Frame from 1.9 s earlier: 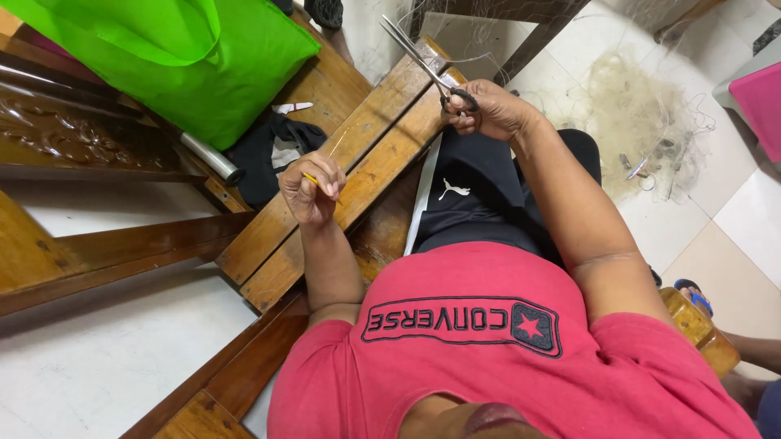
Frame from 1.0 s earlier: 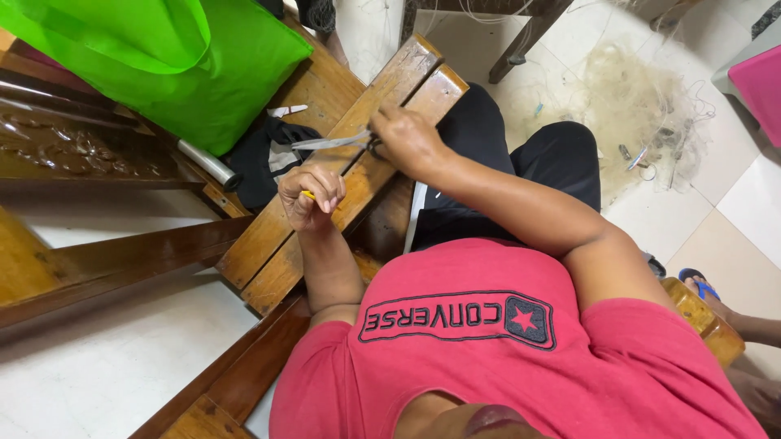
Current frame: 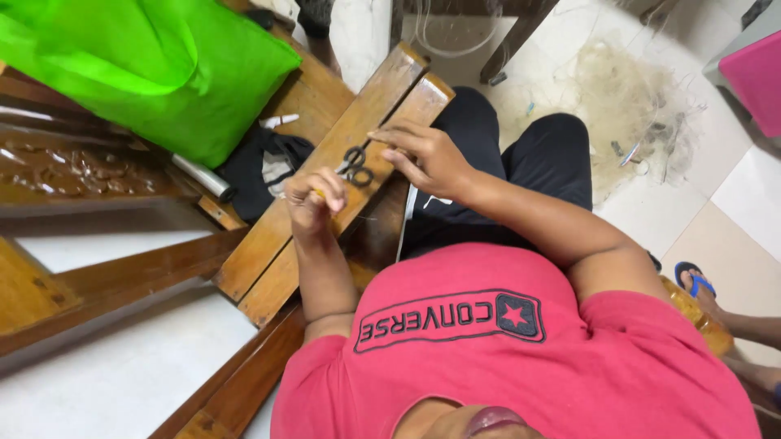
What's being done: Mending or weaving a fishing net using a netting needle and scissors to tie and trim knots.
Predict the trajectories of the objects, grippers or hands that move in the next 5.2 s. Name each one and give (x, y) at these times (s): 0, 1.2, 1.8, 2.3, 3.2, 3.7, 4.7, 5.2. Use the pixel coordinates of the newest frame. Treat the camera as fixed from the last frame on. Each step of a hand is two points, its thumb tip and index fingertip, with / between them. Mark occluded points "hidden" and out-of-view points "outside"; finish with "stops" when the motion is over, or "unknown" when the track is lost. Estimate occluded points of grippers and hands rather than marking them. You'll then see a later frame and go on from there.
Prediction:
yellow netting needle: (320, 194) (686, 107) (580, 139) (643, 157) (638, 157) (640, 157) (608, 175) (593, 177)
fishing net with white edge cord: (454, 43) (484, 26) (514, 56) (499, 78) (447, 100) (448, 101) (449, 107) (447, 122)
left hand: (319, 197)/(339, 209) (520, 55)/(470, 54) (573, 83)/(571, 81) (546, 114)/(546, 111) (447, 106)/(451, 111) (441, 114)/(446, 116) (460, 120)/(446, 136) (444, 130)/(515, 86)
right hand: (381, 156)/(373, 140) (755, 81)/(707, 88) (617, 91)/(567, 96) (693, 120)/(686, 117) (694, 119)/(690, 118) (689, 123)/(684, 123) (648, 140)/(641, 141) (630, 141)/(624, 141)

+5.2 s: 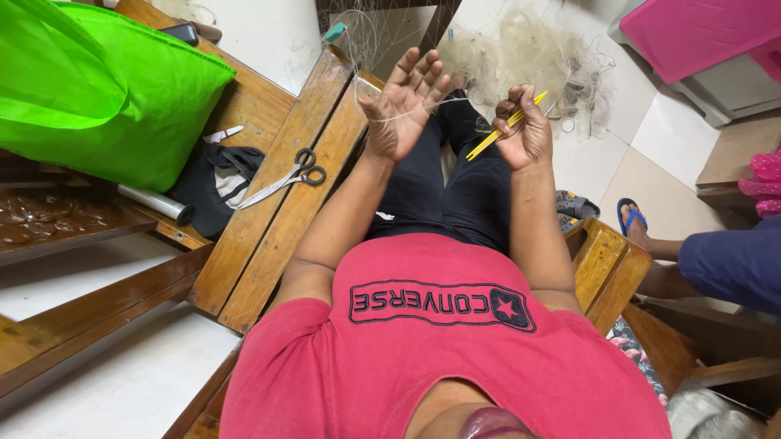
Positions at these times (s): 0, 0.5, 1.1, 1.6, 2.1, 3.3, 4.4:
yellow netting needle: (506, 126) (494, 126) (495, 123) (496, 124) (499, 91) (552, 66) (610, 78)
fishing net with white edge cord: (359, 89) (364, 85) (367, 84) (363, 82) (383, 69) (387, 74) (387, 76)
left hand: (361, 98)/(417, 50) (362, 99)/(432, 68) (373, 93)/(420, 104) (383, 86)/(416, 102) (413, 91)/(420, 93) (440, 102)/(442, 100) (433, 101)/(436, 100)
right hand: (529, 89)/(525, 90) (506, 88)/(503, 86) (476, 99)/(474, 98) (478, 99)/(475, 97) (516, 53)/(494, 54) (578, 35)/(571, 35) (632, 38)/(640, 43)

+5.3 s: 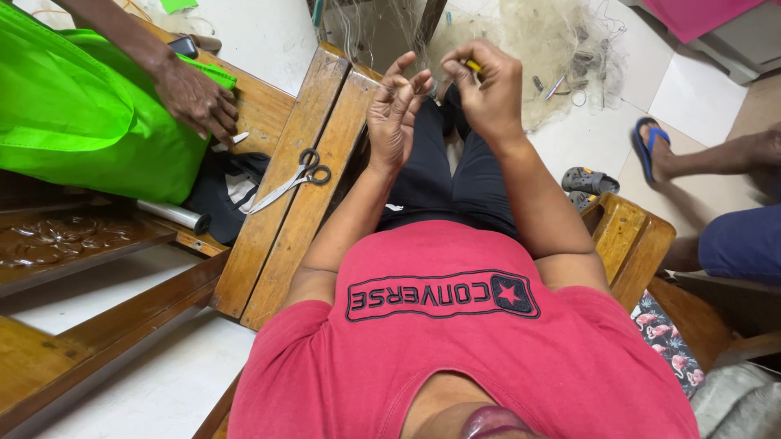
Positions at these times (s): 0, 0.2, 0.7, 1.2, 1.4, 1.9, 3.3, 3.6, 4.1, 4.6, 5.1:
yellow netting needle: (473, 67) (452, 54) (463, 68) (446, 74) (441, 78) (451, 94) (438, 84) (450, 87) (388, 53) (391, 60) (394, 66)
fishing net with white edge cord: (361, 66) (362, 64) (350, 82) (351, 79) (351, 77) (348, 82) (346, 83) (346, 76) (346, 79) stops
left hand: (409, 90)/(408, 86) (397, 87)/(396, 70) (407, 91)/(404, 75) (391, 82)/(392, 83) (389, 81)/(396, 72) (401, 82)/(406, 86) (398, 84)/(399, 84) (395, 82)/(395, 85) (392, 84)/(395, 86) stops
right hand: (445, 61)/(444, 66) (425, 51)/(434, 55) (440, 55)/(443, 60) (412, 71)/(414, 68) (409, 73)/(412, 71) (408, 79)/(412, 81) (405, 82)/(408, 79) (436, 79)/(422, 57) (421, 47)/(398, 42) (378, 52)/(391, 50) (391, 48)/(396, 51)

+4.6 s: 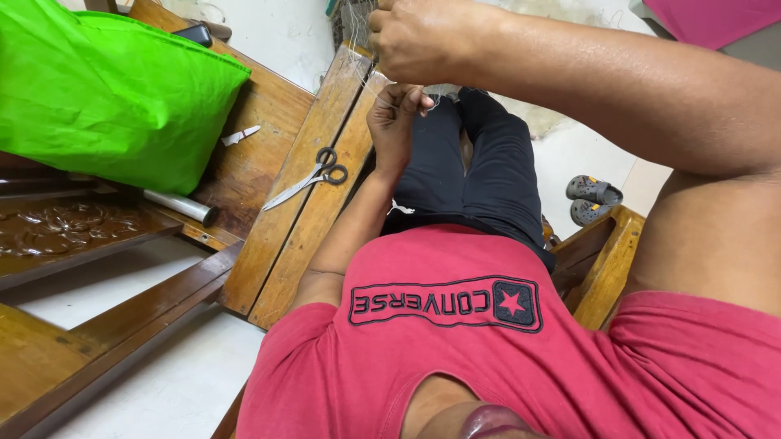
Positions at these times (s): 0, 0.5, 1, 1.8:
right hand: (402, 51)/(415, 49) (414, 46)/(419, 51) (412, 38)/(428, 44) (427, 85)/(412, 93)

